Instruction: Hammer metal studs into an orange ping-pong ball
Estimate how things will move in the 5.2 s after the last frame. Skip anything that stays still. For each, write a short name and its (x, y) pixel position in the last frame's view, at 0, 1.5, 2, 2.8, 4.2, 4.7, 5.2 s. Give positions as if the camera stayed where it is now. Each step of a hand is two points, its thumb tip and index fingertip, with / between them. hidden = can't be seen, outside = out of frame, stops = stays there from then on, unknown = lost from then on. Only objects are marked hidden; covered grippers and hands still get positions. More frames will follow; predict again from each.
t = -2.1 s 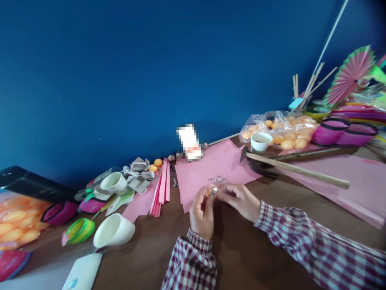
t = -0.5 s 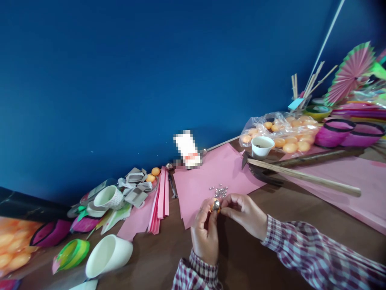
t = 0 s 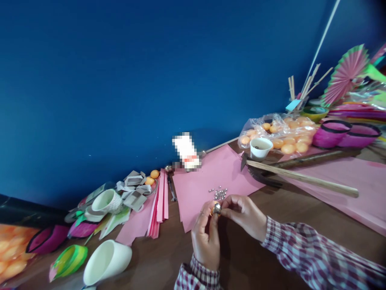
orange ping-pong ball with metal studs: (216, 208) (206, 214) (199, 211) stops
small hammer with light wooden handle: (299, 176) (299, 176) (298, 179) (261, 211) stops
left hand: (217, 217)/(215, 203) (214, 219)/(202, 200) (206, 216)/(194, 204) (206, 213)/(197, 200) (209, 215)/(196, 205) (206, 215)/(196, 204) (205, 215)/(197, 203)
right hand: (221, 212)/(224, 212) (250, 194)/(242, 183) (281, 175)/(268, 168) (252, 212)/(234, 203) (252, 210)/(236, 199) stops

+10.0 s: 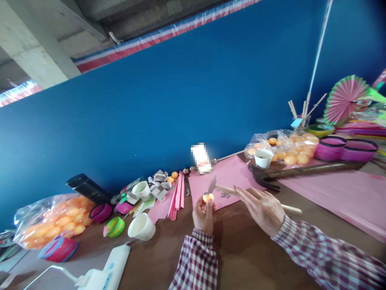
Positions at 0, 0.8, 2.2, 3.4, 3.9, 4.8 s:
small hammer with light wooden handle: (253, 197) (254, 198) (253, 198) (284, 179) (283, 175) (276, 192)
right hand: (244, 199)/(234, 187) (245, 199)/(235, 187) (244, 199)/(234, 187) (267, 178)/(258, 171) (265, 174)/(261, 170) (259, 186)/(248, 181)

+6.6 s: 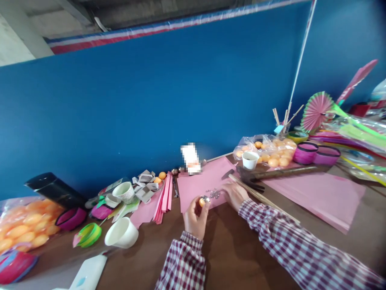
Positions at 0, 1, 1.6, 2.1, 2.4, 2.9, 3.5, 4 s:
right hand: (224, 191)/(219, 191) (224, 189)/(220, 192) (222, 188)/(219, 191) (220, 188)/(219, 191) (219, 189)/(217, 189) (212, 200)/(212, 202) (211, 203)/(211, 205) (211, 204)/(211, 205)

